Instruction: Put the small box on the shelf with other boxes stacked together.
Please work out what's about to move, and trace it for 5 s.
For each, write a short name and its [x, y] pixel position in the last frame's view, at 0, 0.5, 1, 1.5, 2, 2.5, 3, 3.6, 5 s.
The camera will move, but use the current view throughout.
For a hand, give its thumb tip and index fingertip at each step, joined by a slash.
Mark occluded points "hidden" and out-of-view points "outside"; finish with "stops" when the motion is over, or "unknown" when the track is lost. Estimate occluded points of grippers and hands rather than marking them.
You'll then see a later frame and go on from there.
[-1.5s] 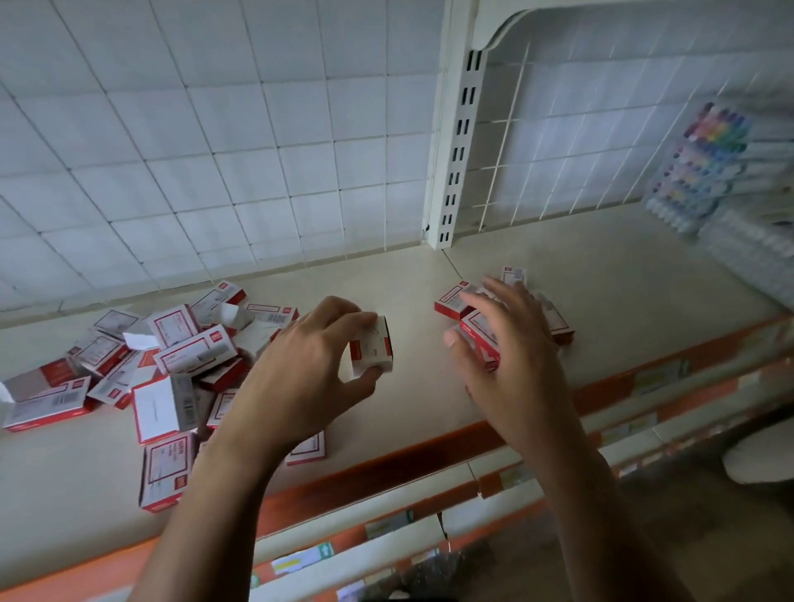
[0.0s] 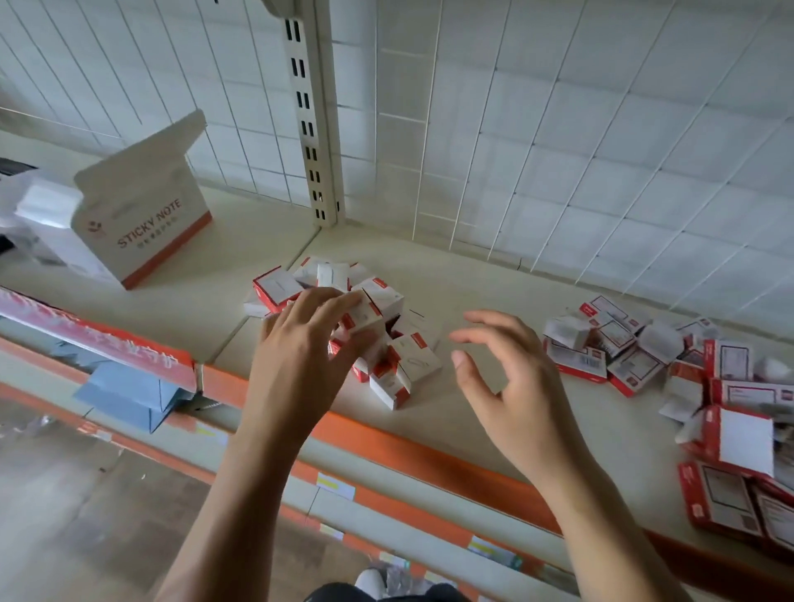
small white box with red end: [567, 331] [567, 331] [567, 331] [621, 348] [596, 356] [373, 353] [379, 341] [413, 337] [413, 337]
small red and white box: [739, 439] [739, 439] [737, 439] [734, 438] [691, 387] [467, 317] [429, 323] stops
flat red and white staple box: [576, 360] [576, 360] [576, 360] [576, 360] [576, 360] [576, 360] [576, 360] [576, 360] [629, 394]
left hand: [368, 335]/[356, 298] [446, 312]/[439, 285] [605, 335]/[557, 300] [645, 365]/[623, 327] [608, 379]/[593, 331] [383, 376]/[361, 329] [388, 362]/[373, 314] [452, 353]/[428, 314] [649, 416]/[649, 384]
right hand: [462, 351]/[455, 339] [530, 371]/[528, 348] [655, 394]/[658, 369] [691, 438]/[744, 407] [667, 408]/[721, 367] [462, 330]/[460, 304] [450, 313]/[432, 297] [495, 336]/[491, 304] [720, 422]/[779, 396]

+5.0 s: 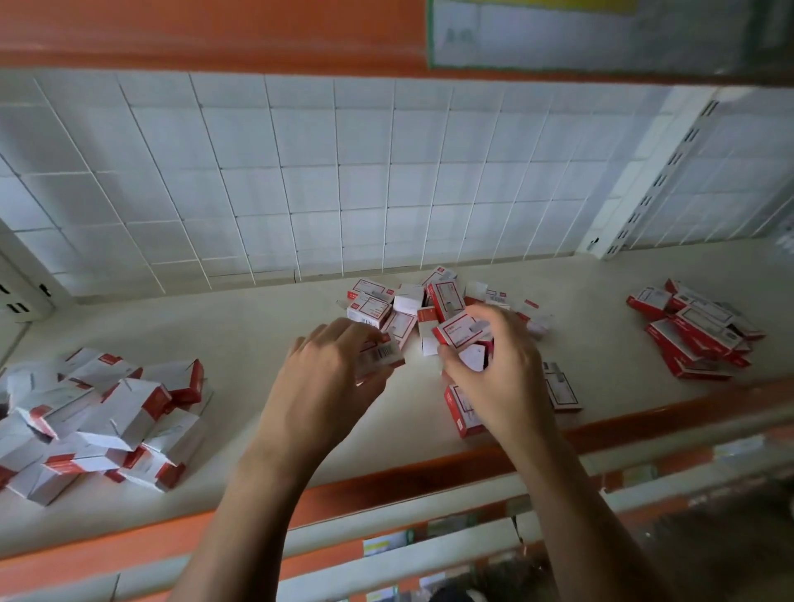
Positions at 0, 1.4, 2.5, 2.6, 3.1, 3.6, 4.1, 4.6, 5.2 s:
flat red and white staple box: [378, 357] [645, 324] [670, 326] [667, 326] [653, 335] stops
flat red and white staple box: [462, 330] [683, 311] [746, 321] [738, 321] stops
flat red and white staple box: [515, 365] [515, 365] [515, 365] [515, 365] [515, 365] [516, 365] [579, 335] [668, 330] [697, 306]
flat red and white staple box: [560, 387] [560, 387] [560, 387] [560, 387] [560, 387] [560, 387] [560, 387] [573, 380] [663, 331]
left hand: [390, 371]/[381, 344] [683, 334]/[673, 307] [704, 344]/[693, 303] [696, 342]/[687, 301] [546, 369]/[527, 341] [520, 385]/[499, 363] [580, 396]/[557, 367] [616, 394]/[598, 352] [710, 344]/[675, 309]
right hand: [441, 348]/[467, 311] [693, 322]/[694, 294] [776, 334]/[762, 310] [765, 326]/[750, 306] [593, 347]/[580, 321] [539, 377]/[523, 347] [595, 347]/[595, 326] [687, 342]/[690, 322] [707, 314]/[711, 302]

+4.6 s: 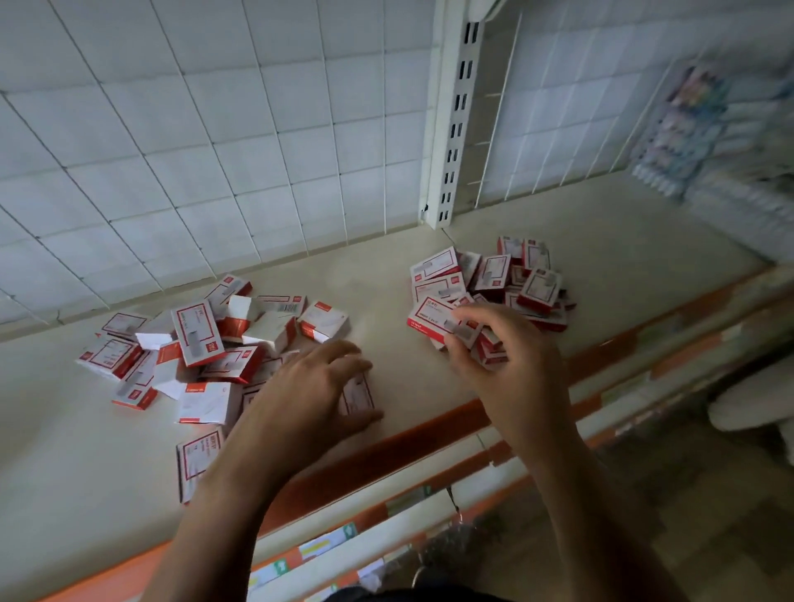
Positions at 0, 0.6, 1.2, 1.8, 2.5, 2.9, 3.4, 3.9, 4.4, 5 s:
flat red and white staple box: [443, 321] [502, 276] [500, 266] stops
flat red and white staple box: [357, 395] [450, 319] [493, 304] [490, 294] stops
small red and white printed box: [198, 463] [198, 463] [198, 463] [199, 464] [200, 466] [156, 481] outside outside outside outside
small red and white printed box: [264, 445] [264, 445] [264, 445] [265, 445] [265, 444] [221, 436] outside outside outside outside
left hand: [385, 412]/[380, 357] [481, 332]/[461, 291] [525, 308]/[500, 275] [323, 385]/[307, 351] [209, 493]/[198, 439] [163, 509]/[149, 461] outside outside outside outside
right hand: [451, 337]/[460, 309] [505, 286]/[516, 269] [558, 278]/[553, 265] [355, 361]/[348, 325] [264, 476]/[262, 418] [217, 462]/[206, 415] outside outside outside outside

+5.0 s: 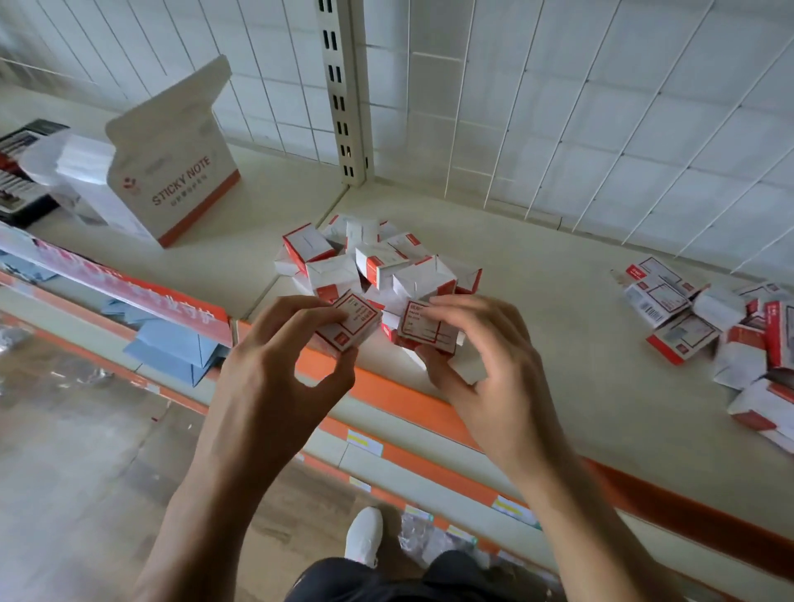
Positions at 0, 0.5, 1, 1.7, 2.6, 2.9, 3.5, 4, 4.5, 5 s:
small red and white printed box: [349, 320] [341, 261] [359, 243] stops
small red and white printed box: [428, 328] [389, 279] [402, 264] stops
small white box with orange band: [765, 411] [765, 411] [765, 411] [765, 411] outside outside [555, 312] [452, 280] [495, 285] [495, 285]
flat red and white staple box: outside outside outside outside [792, 347] [774, 358] [467, 318] [400, 304] [629, 337] outside
left hand: [350, 356]/[342, 317] [340, 287]/[337, 261] [351, 268]/[350, 236] [588, 363]/[599, 333] outside [775, 402]/outside [470, 359]/[465, 286] [399, 340]/[391, 271] [632, 372]/[636, 301] outside
right hand: [426, 347]/[431, 309] [375, 289]/[392, 260] [380, 272]/[409, 243] [648, 391]/[682, 364] outside outside [546, 333]/[567, 291] [458, 288]/[467, 263] [720, 378]/[732, 351] outside

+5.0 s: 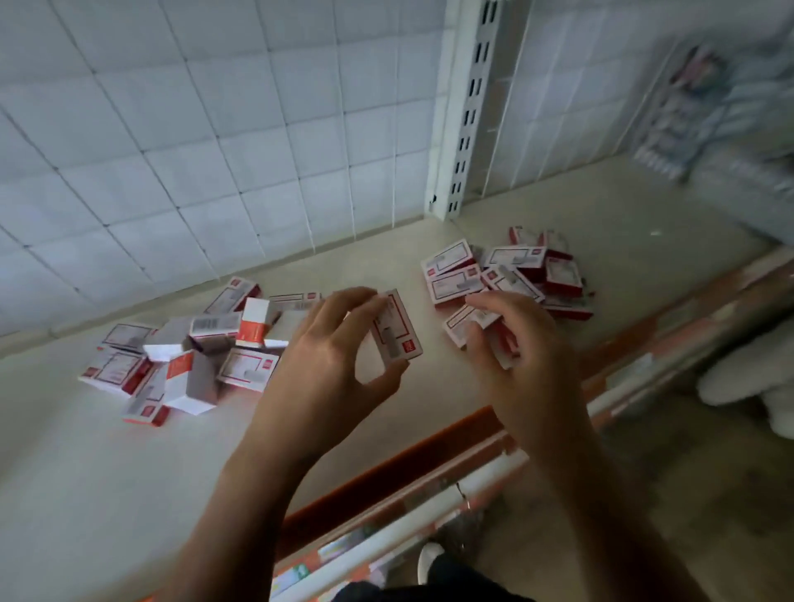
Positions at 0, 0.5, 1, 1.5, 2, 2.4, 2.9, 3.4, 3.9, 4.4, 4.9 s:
flat red and white staple box: [395, 328] [452, 299] [425, 318] stops
small white box with orange band: [343, 324] [343, 324] [343, 324] [337, 326] [366, 338] [299, 353] outside outside outside stops
flat red and white staple box: [313, 410] [313, 410] [313, 410] [313, 410] [316, 418] [254, 452] outside outside outside outside [351, 365]
left hand: [403, 364]/[382, 300] [466, 326]/[451, 271] [345, 353]/[329, 320] [273, 410]/[261, 374] [326, 459]/[320, 421] [262, 467]/[256, 434] outside outside outside outside [362, 386]/[360, 348]
right hand: [472, 324]/[472, 297] [526, 294]/[518, 273] [413, 307]/[407, 282] [334, 342]/[329, 317] [362, 352]/[359, 321] [292, 370]/[290, 333] outside outside outside outside [429, 346]/[421, 320]

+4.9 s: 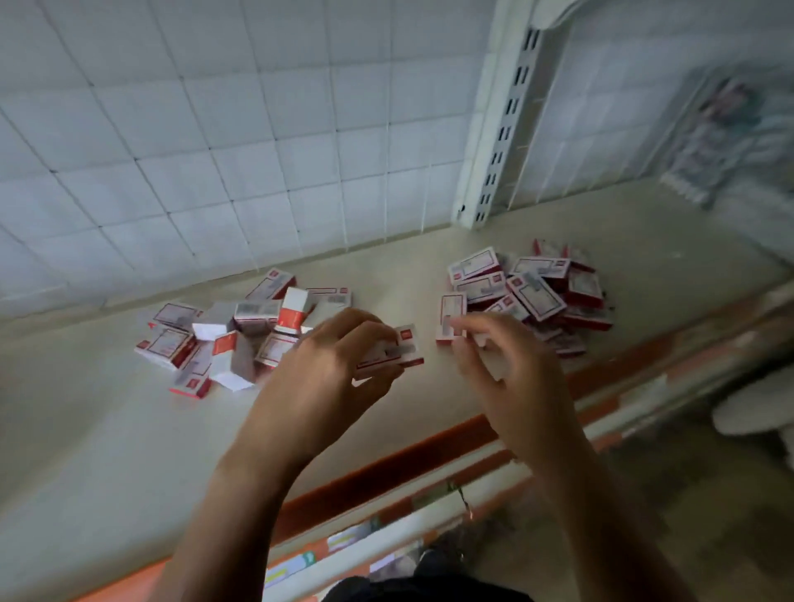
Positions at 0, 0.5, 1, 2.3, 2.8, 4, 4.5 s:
flat red and white staple box: [388, 351] [496, 291] [494, 286] [494, 286] hidden hidden hidden
flat red and white staple box: [275, 350] [275, 350] hidden [361, 338] [517, 322] hidden hidden
small white box with red end: [326, 320] [326, 320] hidden [412, 305] [567, 286] [65, 458] outside
left hand: [395, 373]/[395, 338] [510, 300]/[483, 283] [381, 343]/[368, 327] [386, 361]/[353, 307] [527, 346]/[523, 295] outside outside
right hand: [460, 341]/[453, 317] [549, 323]/[538, 306] [432, 329]/[423, 309] [414, 324]/[416, 287] [569, 297]/[581, 265] [66, 496]/[48, 447] outside

